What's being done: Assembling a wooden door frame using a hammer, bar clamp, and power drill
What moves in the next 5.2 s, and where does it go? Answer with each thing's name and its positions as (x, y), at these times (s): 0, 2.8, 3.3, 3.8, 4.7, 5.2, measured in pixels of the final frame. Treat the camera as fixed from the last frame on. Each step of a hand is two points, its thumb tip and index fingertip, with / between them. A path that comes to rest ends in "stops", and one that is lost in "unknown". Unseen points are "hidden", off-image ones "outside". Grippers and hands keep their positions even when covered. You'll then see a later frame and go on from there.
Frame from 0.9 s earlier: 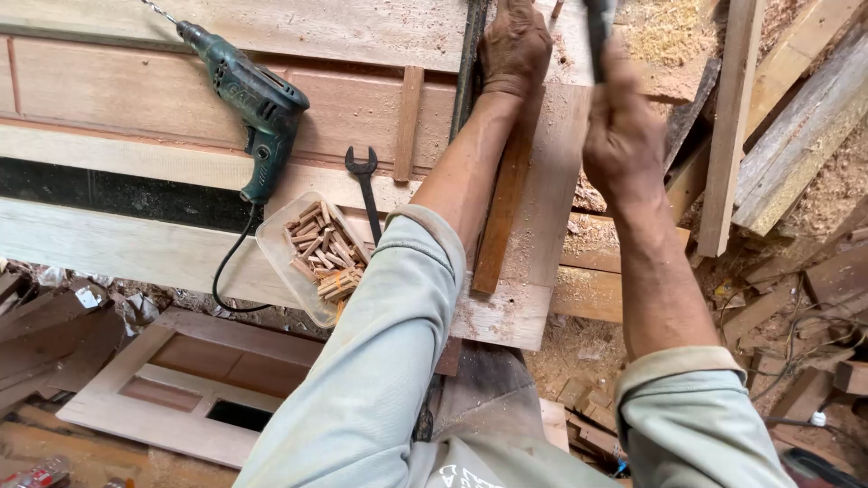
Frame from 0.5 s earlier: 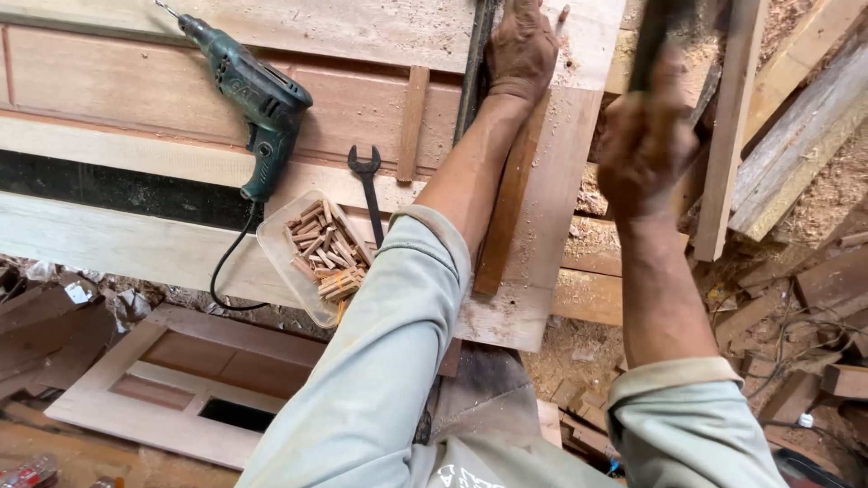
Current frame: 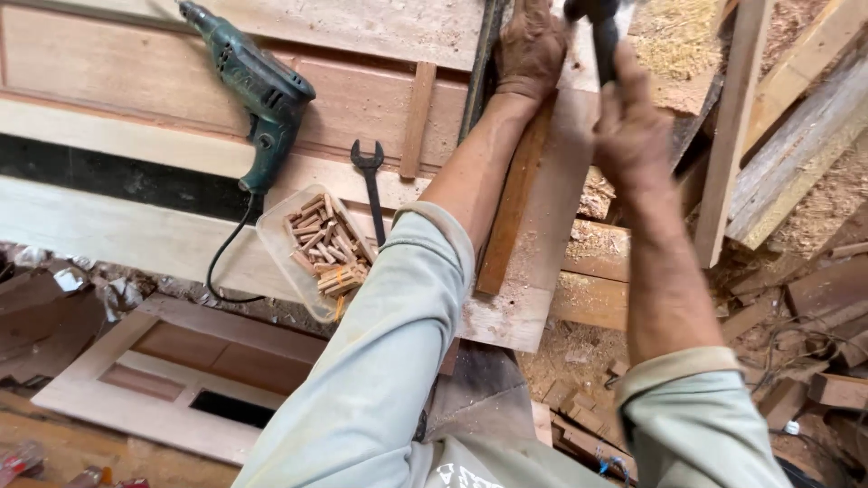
black claw hammer: (605, 43) hidden hidden hidden (583, 184) (585, 218)
small wooden dowel: hidden hidden hidden hidden (361, 245) (452, 253)
left hand: (552, 9)/outside (293, 228)/(287, 224) (295, 234)/(291, 227) (307, 227)/(298, 229) (356, 256)/(361, 228) (457, 255)/(452, 233)
right hand: (610, 93)/(624, 39) (621, 106)/(632, 102) (627, 108)/(633, 108) unknown

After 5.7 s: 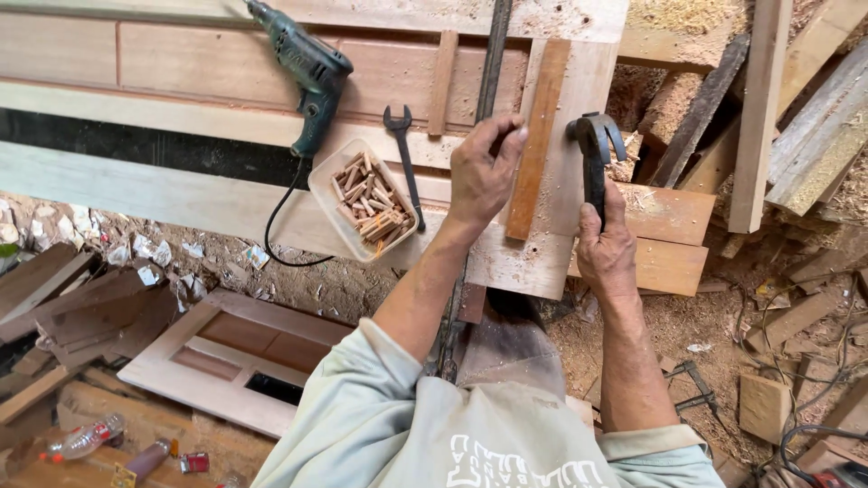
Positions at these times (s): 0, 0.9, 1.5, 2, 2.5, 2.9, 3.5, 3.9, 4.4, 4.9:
black claw hammer: (594, 169) (612, 172) (621, 163) (619, 7) (586, 3) outside outside (574, 11) outside (586, 11)
small wooden dowel: (521, 133) outside outside (564, 5) (556, 13) (552, 20) stops
left hand: (524, 131)/(524, 127) (557, 4)/(554, 2) (563, 9)/(559, 4) (562, 11)/outside (562, 16)/(560, 7) (541, 28)/outside (544, 21)/outside (551, 20)/outside (545, 27)/outside (543, 24)/outside
right hand: (587, 207)/(597, 182) (605, 215)/(620, 184) (622, 204)/(624, 180) (621, 68)/(639, 15) (604, 56)/(613, 10) (604, 58)/(619, 10) (606, 48)/(611, 2) (595, 57)/(598, 12) (607, 52)/(618, 1) (594, 68)/(603, 24)

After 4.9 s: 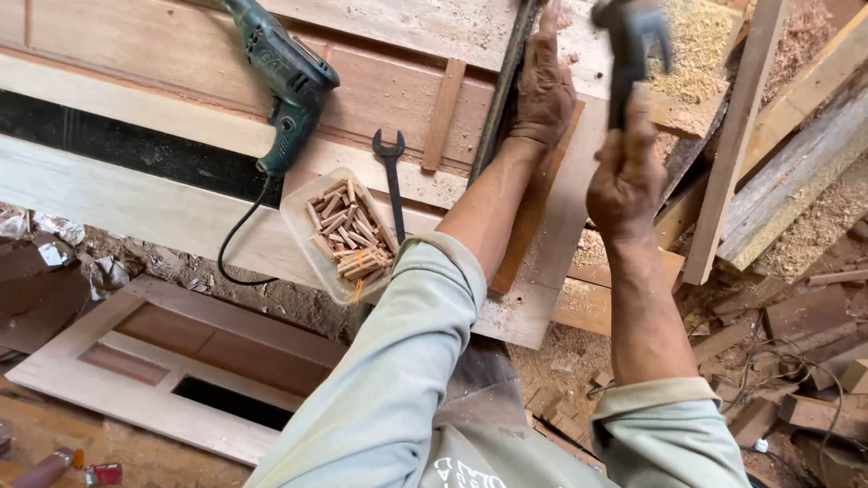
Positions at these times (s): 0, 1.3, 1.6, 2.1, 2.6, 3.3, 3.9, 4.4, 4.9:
black claw hammer: (628, 70) (592, 242) (541, 262) (528, 242) stops
small wooden dowel: hidden hidden hidden hidden hidden (350, 233) (353, 242) (436, 253) (492, 284)
left hand: (558, 56)/(552, 3) (493, 225)/(499, 203) (247, 285)/(262, 284) (257, 229)/(253, 218) (249, 228)/(243, 219) (256, 224)/(251, 216) (259, 224)/(248, 220) (271, 227)/(255, 221) (460, 326)/(450, 290)
right hand: (621, 129)/(643, 88) (567, 285)/(588, 265) (523, 311)/(547, 284) (413, 251)/(414, 235) (327, 198)/(325, 194) (356, 236)/(349, 228) (356, 244)/(353, 231) (445, 247)/(438, 243) (502, 281)/(493, 284)

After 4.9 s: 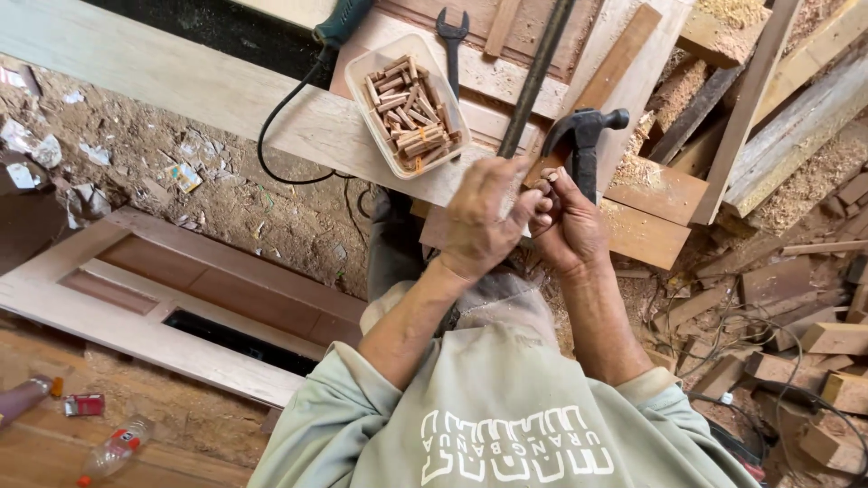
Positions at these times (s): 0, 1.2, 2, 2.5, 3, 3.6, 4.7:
black claw hammer: (585, 156) (647, 219) (612, 209) (622, 202) (625, 212) (635, 217) (616, 234)
small wooden dowel: (549, 176) (580, 160) (565, 168) (566, 168) (567, 168) (575, 178) (590, 132)
left hand: (536, 191)/(526, 158) (574, 172)/(575, 164) (562, 174)/(564, 174) (563, 171)/(563, 173) (560, 178)/(561, 175) (571, 181)/(575, 176) (596, 135)/(603, 123)
right hand: (560, 173)/(550, 175) (630, 243)/(627, 241) (614, 234)/(629, 203) (629, 229)/(639, 199) (628, 241)/(638, 212) (637, 243)/(651, 214) (598, 275)/(622, 238)

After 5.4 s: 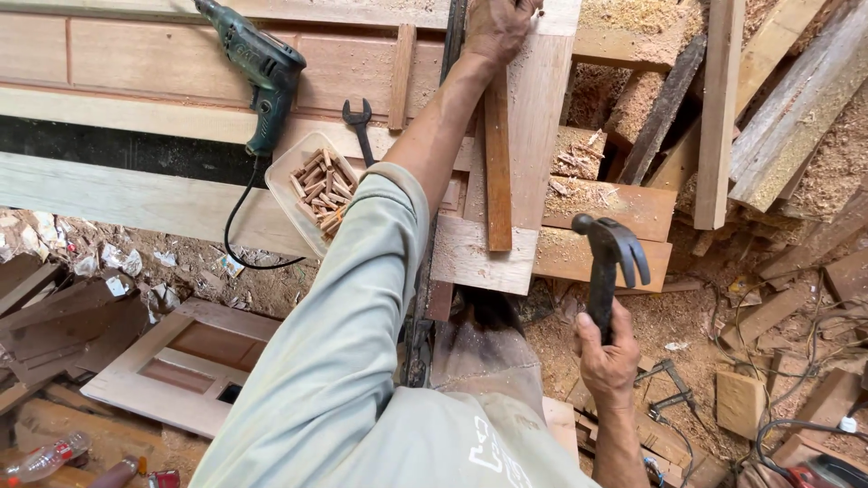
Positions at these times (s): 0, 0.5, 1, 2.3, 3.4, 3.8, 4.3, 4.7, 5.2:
black claw hammer: (602, 278) (596, 268) (596, 244) (583, 19) (619, 8) (601, 16) (567, 36) (557, 40) (568, 36)
left hand: (537, 2)/outside outside/(531, 12) (543, 1)/(534, 11) (537, 10)/outside (546, 9)/outside (514, 14)/outside (515, 11)/outside (516, 11)/outside (522, 10)/outside
right hand: (583, 319)/(589, 300) (581, 307)/(587, 288) (588, 284)/(581, 283) (588, 67)/(599, 16) (603, 68)/(616, 21) (590, 67)/(601, 18) (576, 82)/(579, 42) stops

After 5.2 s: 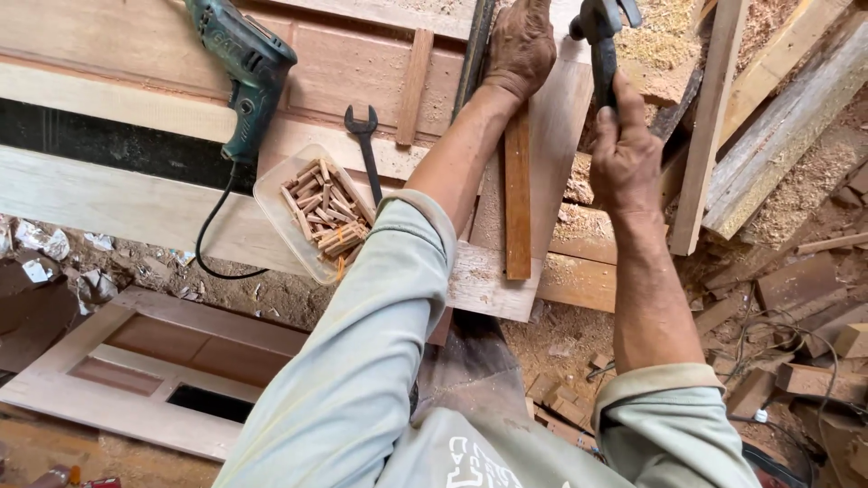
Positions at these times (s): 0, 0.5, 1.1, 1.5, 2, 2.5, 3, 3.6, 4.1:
black claw hammer: (604, 61) (584, 63) (576, 106) stops
clear plastic tub of dowels: (319, 210) (319, 210) (328, 231) stops
small wooden dowel: hidden hidden hidden hidden (305, 229) (368, 294) (363, 325) (411, 301) (474, 281)
left hand: (542, 17)/outside (537, 47)/outside (248, 268)/(254, 255) (221, 235)/(236, 221) (222, 244)/(229, 230) (350, 297)/(348, 286) (366, 326)/(355, 318) (412, 310)/(414, 300) (468, 303)/(461, 288)
right hand: (608, 110)/(617, 68) (583, 119)/(595, 88) (430, 231)/(430, 216) (331, 213)/(323, 207) (317, 236)/(313, 232) (372, 301)/(369, 292) (488, 243)/(512, 215) (467, 256)/(472, 230) (491, 266)/(480, 257)

